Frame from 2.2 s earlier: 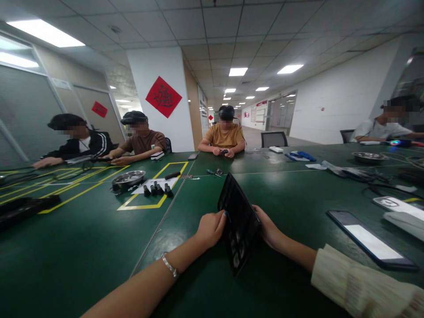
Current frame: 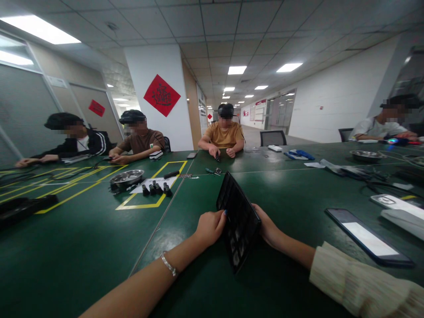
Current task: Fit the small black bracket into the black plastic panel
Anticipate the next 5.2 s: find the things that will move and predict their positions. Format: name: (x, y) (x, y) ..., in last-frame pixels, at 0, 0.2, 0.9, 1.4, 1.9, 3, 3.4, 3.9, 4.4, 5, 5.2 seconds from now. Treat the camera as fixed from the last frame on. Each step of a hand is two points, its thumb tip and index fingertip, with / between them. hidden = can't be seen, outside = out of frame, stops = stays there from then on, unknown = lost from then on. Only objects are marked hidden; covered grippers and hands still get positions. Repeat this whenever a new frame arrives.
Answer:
black plastic panel with attached bracket: (238, 222) (238, 222) (238, 221) (237, 221) (233, 221) (229, 224) (228, 232) (227, 231) (221, 229) (218, 228) (218, 227)
left hand: (226, 213)/(223, 224) (226, 214)/(223, 224) (226, 213)/(223, 224) (226, 216)/(224, 224) (226, 215)/(227, 218) (232, 229)/(238, 219) unknown
right hand: (250, 210)/(244, 207) (250, 210)/(244, 206) (250, 211)/(244, 207) (249, 210)/(244, 206) (249, 212)/(246, 201) (247, 223)/(256, 193) (244, 226)/(249, 195) (243, 231)/(249, 196) (241, 227)/(241, 200) (243, 222)/(238, 210) (244, 221)/(240, 208)

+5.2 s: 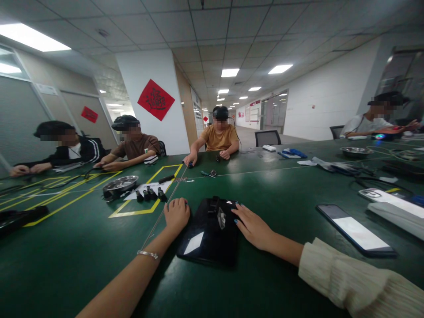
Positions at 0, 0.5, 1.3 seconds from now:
black plastic panel with attached bracket: (211, 231) (212, 228) (224, 220)
left hand: (186, 206)/(186, 205) (199, 209)/(197, 209) (201, 208)/(200, 207)
right hand: (237, 222)/(233, 210) (214, 274)/(194, 253) (199, 244)/(199, 229)

